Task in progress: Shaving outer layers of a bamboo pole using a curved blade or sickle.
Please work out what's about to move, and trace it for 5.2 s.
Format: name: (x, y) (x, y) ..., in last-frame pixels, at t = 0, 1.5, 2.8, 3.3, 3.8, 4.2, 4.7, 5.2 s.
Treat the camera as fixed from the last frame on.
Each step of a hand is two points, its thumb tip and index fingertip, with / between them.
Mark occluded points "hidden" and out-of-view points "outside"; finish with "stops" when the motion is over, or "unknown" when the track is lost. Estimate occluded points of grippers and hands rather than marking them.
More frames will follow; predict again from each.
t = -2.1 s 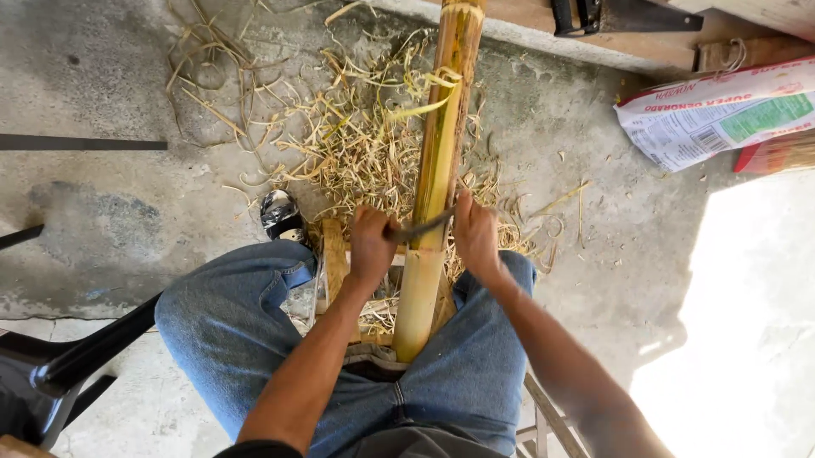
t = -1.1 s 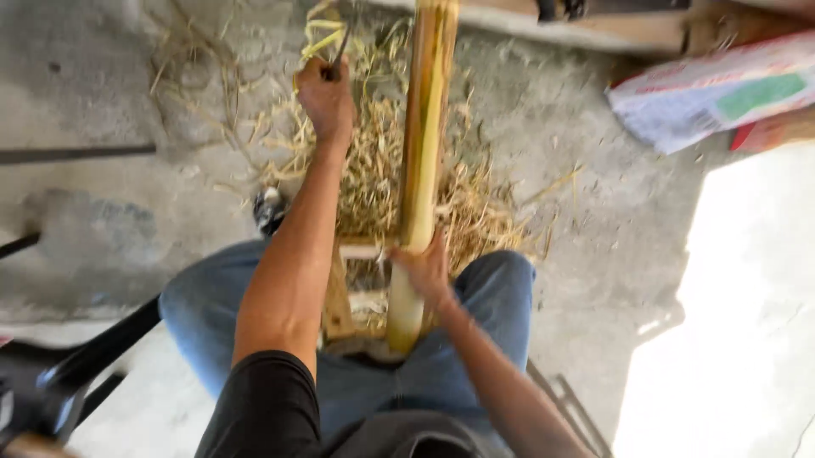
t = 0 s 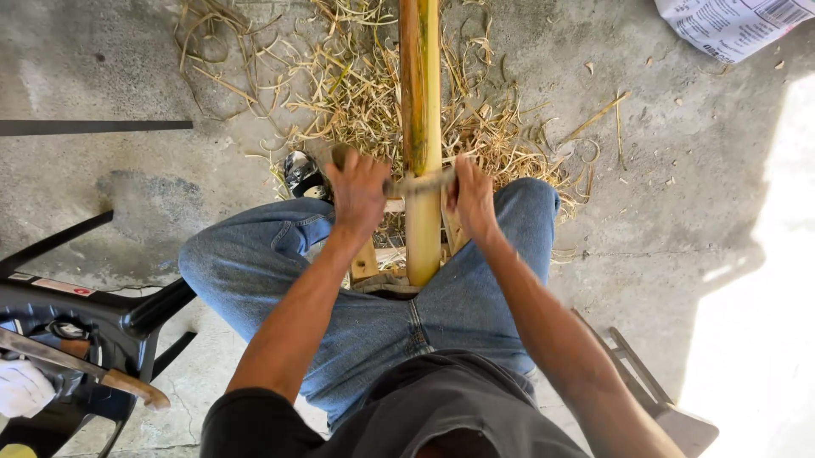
curved sickle with wooden handle: (400, 188) (397, 188) (394, 138) (387, 94) (306, 182) (342, 151) (400, 209) (392, 108)
left hand: (386, 178)/(388, 175) (386, 177)/(384, 180) (381, 137)/(381, 144) (359, 103)/(362, 105) (322, 172)/(318, 169) (343, 159)/(335, 159) (392, 199)/(389, 194) (381, 106)/(377, 106)
right hand: (467, 155)/(456, 181) (458, 147)/(449, 174) (451, 89)/(449, 125) (443, 67)/(443, 79) (395, 222)/(429, 200) (404, 206)/(430, 188) (462, 187)/(449, 213) (453, 74)/(448, 87)

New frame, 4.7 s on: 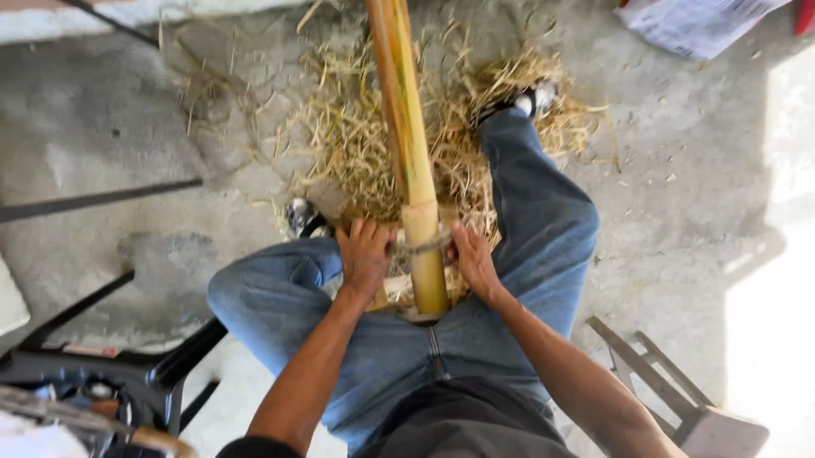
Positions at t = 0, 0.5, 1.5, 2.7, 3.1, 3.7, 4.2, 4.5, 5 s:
curved sickle with wooden handle: (402, 247) (385, 155) (377, 152) (376, 132) (351, 4) (374, 141) (379, 192) (369, 141) (378, 210)
left hand: (394, 239)/(390, 235) (374, 155)/(371, 156) (367, 137)/(364, 141) (362, 128)/(360, 127) (331, 0)/(336, 7) (357, 123)/(353, 133) (362, 165)/(358, 174) (357, 128)/(352, 138) (364, 181)/(359, 195)
right hand: (459, 220)/(451, 245) (437, 118)/(435, 130) (438, 117)/(426, 147) (437, 98)/(428, 121) (435, 16)/outside (428, 99)/(418, 134) (428, 148)/(428, 148) (420, 101)/(422, 125) (426, 170)/(427, 176)

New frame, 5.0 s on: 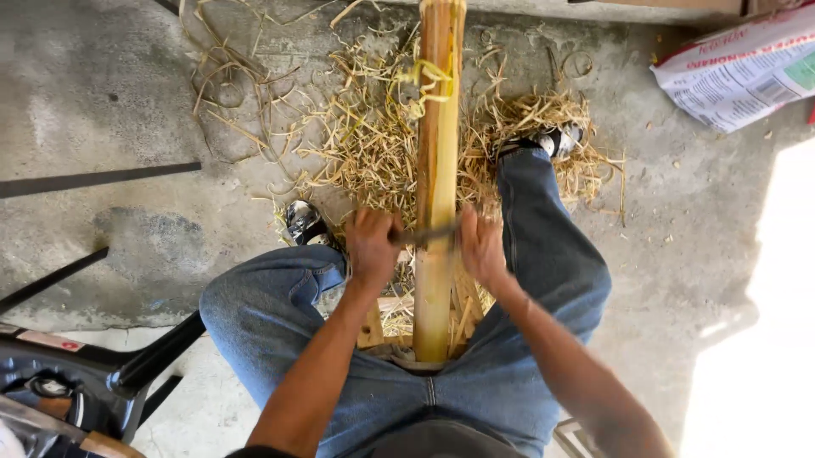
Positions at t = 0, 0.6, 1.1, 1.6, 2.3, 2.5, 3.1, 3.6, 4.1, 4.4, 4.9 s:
curved sickle with wooden handle: (410, 237) (410, 35) (409, 188) (409, 68) (414, 122) (409, 152) outside (352, 257) (361, 229) (341, 245) (408, 295)
bamboo pole: (437, 172) (437, 172) (437, 172) (437, 172) (437, 172) (437, 172) (437, 172) (431, 164) (441, 151) (445, 189) (463, 209)
left hand: (402, 206)/(395, 220) (393, 56)/(394, 65) (394, 173)/(393, 179) (394, 62)/(390, 70) (400, 99)/(396, 106) (404, 127)/(397, 130) outside (370, 252)/(361, 250) (375, 241)/(371, 246) (353, 238)/(345, 241) (394, 295)/(397, 289)
right hand: (467, 202)/(465, 206) (484, 24)/(482, 16) (462, 147)/(465, 173) (475, 30)/(468, 36) (486, 111)/(472, 144) (481, 128)/(463, 156) (512, 14)/(496, 23) (401, 261)/(440, 243) (414, 257)/(445, 228) (419, 257)/(439, 221) (476, 266)/(464, 286)

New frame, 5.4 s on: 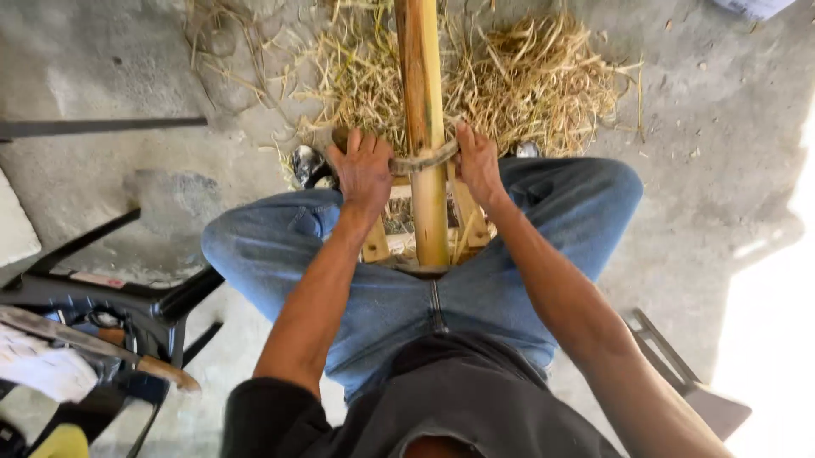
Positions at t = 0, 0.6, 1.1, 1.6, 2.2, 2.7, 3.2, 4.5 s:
curved sickle with wooden handle: (402, 165) (400, 203) (399, 183) (402, 208) (406, 153) (403, 182) (400, 113) (401, 189)
left hand: (384, 167)/(386, 169) (387, 187)/(386, 188) (385, 182)/(386, 183) (396, 203)/(390, 202) (386, 167)/(387, 166) (389, 165)/(388, 168) (381, 125)/(383, 124) (384, 178)/(386, 179)
right hand: (460, 147)/(452, 172) (453, 170)/(453, 180) (453, 166)/(452, 162) (459, 160)/(461, 186) (463, 126)/(461, 150) (463, 130)/(451, 154) (462, 83)/(458, 117) (459, 147)/(456, 144)

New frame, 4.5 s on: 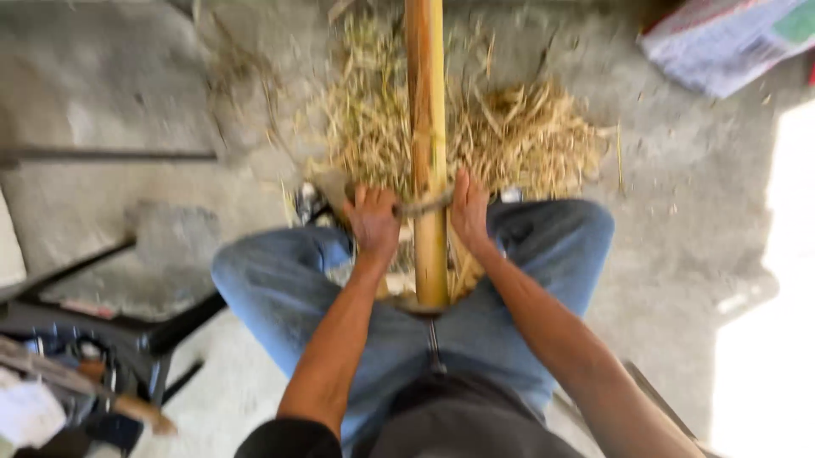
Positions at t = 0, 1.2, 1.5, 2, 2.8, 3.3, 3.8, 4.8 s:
curved sickle with wooden handle: (407, 209) (405, 104) (402, 176) (409, 175) (411, 180) (407, 145) (399, 96) (397, 117)
left hand: (392, 197)/(394, 198) (390, 105)/(390, 108) (394, 161)/(393, 161) (401, 158)/(398, 158) (403, 170)/(400, 171) (395, 135)/(394, 138) (384, 94)/(385, 95) (388, 102)/(383, 106)
right hand: (464, 172)/(460, 170) (466, 83)/(458, 101) (465, 145)/(454, 171) (469, 146)/(455, 176) (473, 157)/(458, 182) (465, 120)/(453, 143) (459, 77)/(449, 98) (460, 98)/(448, 126)

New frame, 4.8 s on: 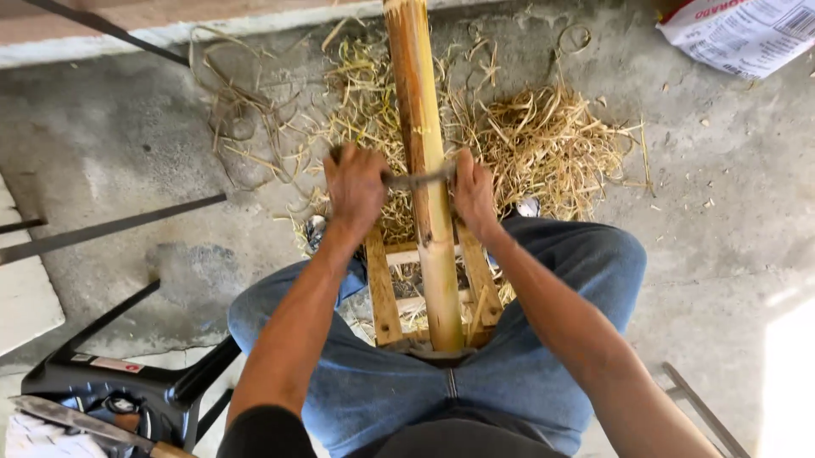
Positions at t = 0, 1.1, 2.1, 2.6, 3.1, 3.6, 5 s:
curved sickle with wooden handle: (400, 181) (387, 56) (411, 207) (387, 62) (399, 205) hidden (418, 268)
left hand: (388, 169)/(383, 174) (368, 64)/(368, 73) (393, 191)/(390, 200) (364, 65)/(366, 73) (392, 193)/(384, 196) unknown
right hand: (465, 152)/(455, 180) (452, 31)/(457, 21) (460, 159)/(462, 164) (449, 18)/(441, 47) (463, 173)/(457, 201) (465, 22)/(457, 42) (476, 238)/(473, 261)

